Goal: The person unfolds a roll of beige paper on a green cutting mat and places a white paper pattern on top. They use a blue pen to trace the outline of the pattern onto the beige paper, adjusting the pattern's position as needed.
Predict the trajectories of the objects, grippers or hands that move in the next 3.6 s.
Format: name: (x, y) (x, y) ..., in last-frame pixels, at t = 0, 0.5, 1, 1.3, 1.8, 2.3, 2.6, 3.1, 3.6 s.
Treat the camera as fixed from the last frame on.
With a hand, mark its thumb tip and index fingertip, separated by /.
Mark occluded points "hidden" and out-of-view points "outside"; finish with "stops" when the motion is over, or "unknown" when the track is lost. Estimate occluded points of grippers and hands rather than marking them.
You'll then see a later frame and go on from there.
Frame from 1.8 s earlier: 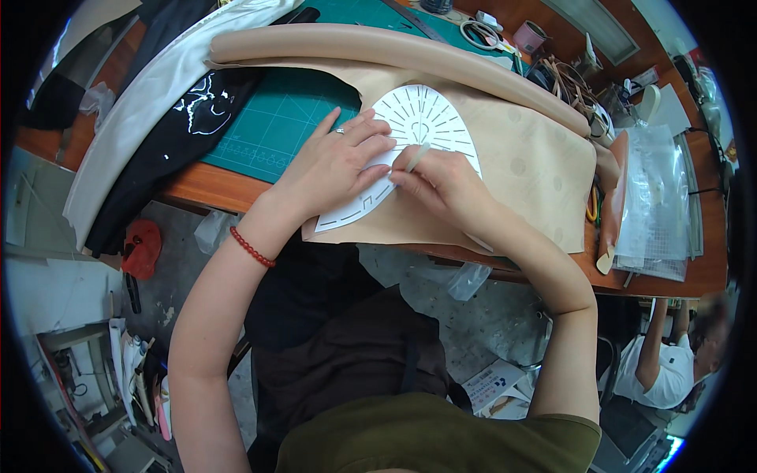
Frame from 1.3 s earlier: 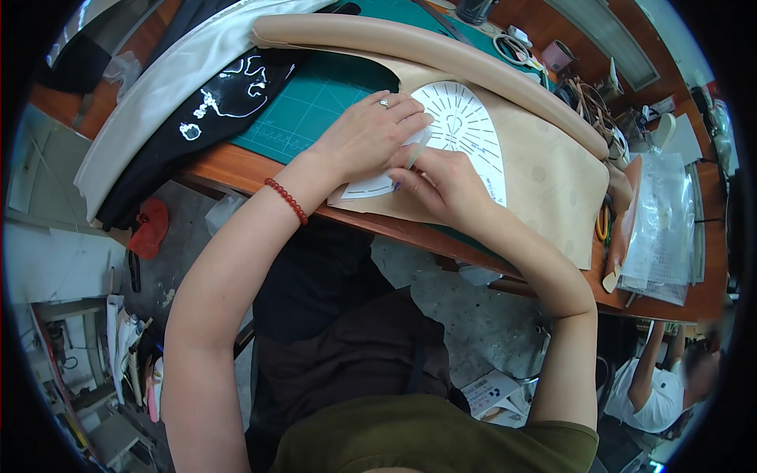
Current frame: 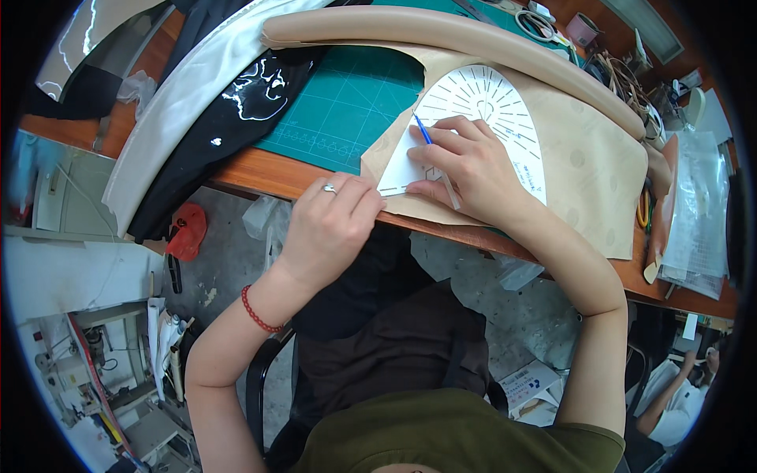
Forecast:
blue pen with clear barrel: (436, 162) (438, 166) (425, 191) stops
left hand: (375, 206)/(370, 201) (378, 207)/(377, 206) (370, 200)/(367, 194) (373, 202)/(367, 198) (372, 197)/(367, 193) (373, 197)/(363, 189) (373, 192)/(361, 189) (338, 189)/(333, 188) (306, 193)/(304, 180)
right hand: (417, 191)/(418, 155) (419, 190)/(421, 161) (415, 200)/(420, 184) stops

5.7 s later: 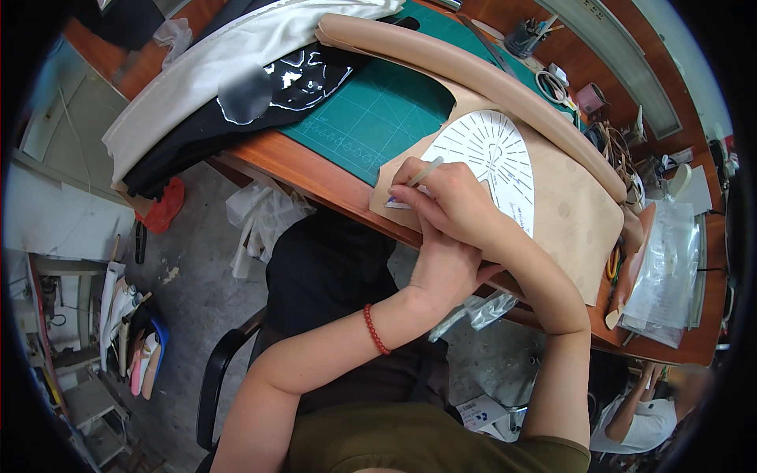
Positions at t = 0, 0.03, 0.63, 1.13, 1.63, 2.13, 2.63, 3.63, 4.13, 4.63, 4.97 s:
blue pen with clear barrel: (419, 177) (418, 178) (472, 111) (469, 145) (434, 178) (441, 187) (465, 181) (475, 172) (478, 180) (487, 170) (495, 161)
left hand: (497, 266)/(485, 207) (497, 265)/(485, 206) (494, 266)/(475, 204) (493, 266)/(473, 203) (492, 265)/(479, 205) (496, 264)/(478, 204) (495, 263)/(480, 203) (491, 263)/(467, 206) stops
right hand: (394, 194)/(400, 187) (395, 193)/(402, 185) (454, 112)/(455, 118) (457, 139)/(455, 145) (415, 192)/(415, 190) (420, 199)/(420, 195) (446, 192)/(443, 187) (454, 180)/(456, 181) (458, 185)/(461, 185) (468, 174)/(467, 176) (478, 164)/(476, 169)

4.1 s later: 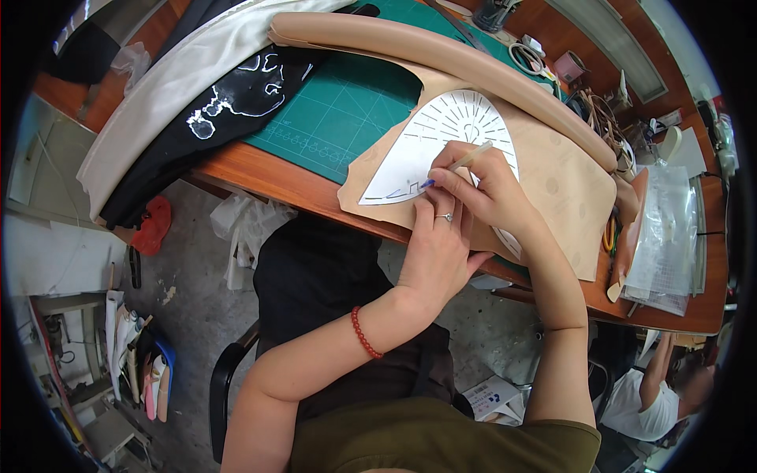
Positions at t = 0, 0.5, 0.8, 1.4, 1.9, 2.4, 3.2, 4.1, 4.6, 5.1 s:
blue pen with clear barrel: (455, 166) (465, 153) (473, 143) (496, 128) (498, 156) (520, 218) (530, 228) (550, 255) (473, 128) (458, 154)
left hand: (481, 251)/(449, 192) (481, 250)/(451, 189) (479, 250)/(450, 195) (478, 251)/(453, 189) (485, 241)/(452, 166) (477, 248)/(473, 174) (478, 248)/(473, 174) (476, 244)/(471, 174) (479, 288)/(472, 201) (477, 298)/(469, 217)
right hand: (435, 173)/(439, 172) (444, 159)/(445, 162) (455, 148)/(454, 153) (480, 129)/(479, 136) (485, 155)/(486, 155) (502, 215)/(501, 210) (511, 224)/(510, 225) (543, 246)/(537, 254) (450, 135)/(441, 139) (435, 161)/(431, 158)

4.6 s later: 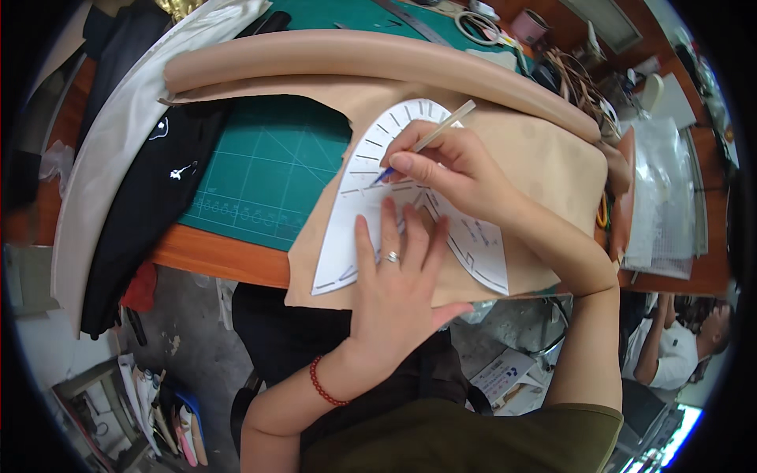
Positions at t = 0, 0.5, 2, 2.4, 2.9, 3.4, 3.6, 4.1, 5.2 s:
blue pen with clear barrel: (423, 142) (411, 176) (450, 176) (479, 181) (474, 174) (493, 180) (516, 194) (532, 191) (516, 179)
left hand: (464, 310)/(440, 221) (465, 319)/(441, 237) (462, 312)/(439, 226) stops
right hand: (394, 159)/(386, 163) (385, 193)/(380, 189) (426, 188)/(419, 184) (455, 188)/(449, 186) (450, 181)/(445, 178) (468, 185)/(463, 183) (493, 197)/(487, 195) (507, 195)/(500, 195) (493, 182)/(489, 182)

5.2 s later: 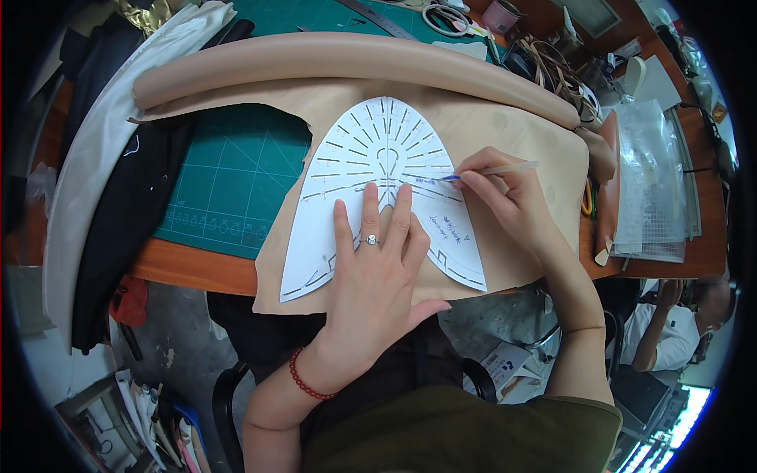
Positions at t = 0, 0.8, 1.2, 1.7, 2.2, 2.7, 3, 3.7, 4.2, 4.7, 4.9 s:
blue pen with clear barrel: (487, 171) (422, 131) (415, 121) (415, 119) (432, 130) (429, 149) (456, 132) (501, 130) (356, 145) (430, 138) (373, 133)
left hand: (440, 304)/(408, 222) (442, 304)/(418, 207) (440, 305)/(416, 209) unknown
right hand: (463, 176)/(459, 176) (396, 148)/(397, 147) (390, 140)/(393, 143) (390, 130)/(394, 132) (406, 143)/(410, 139) (405, 162)/(411, 159) (430, 142)/(428, 147) (475, 138)/(464, 144) (333, 165)/(329, 157) (406, 151)/(402, 147) (353, 150)/(349, 146)

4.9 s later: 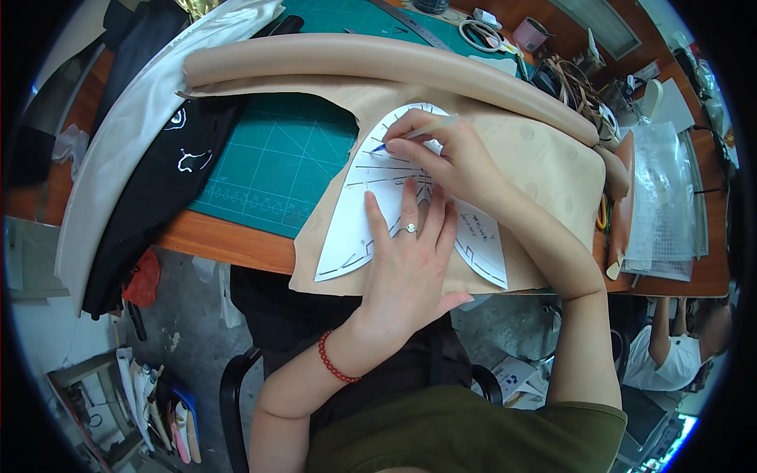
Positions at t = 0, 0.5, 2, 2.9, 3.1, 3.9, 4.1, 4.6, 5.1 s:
blue pen with clear barrel: (414, 134) (456, 137) (452, 112) (441, 97) (447, 105) (456, 111) (462, 123) (437, 79) (456, 106)
right hand: (394, 148)/(391, 144) (434, 149)/(432, 147) (428, 124)/(424, 122) (424, 106)/(423, 104) (428, 115)/(427, 114) (437, 119)/(438, 116) (440, 126)/(441, 125) (426, 86)/(428, 90) (439, 111)/(442, 114)

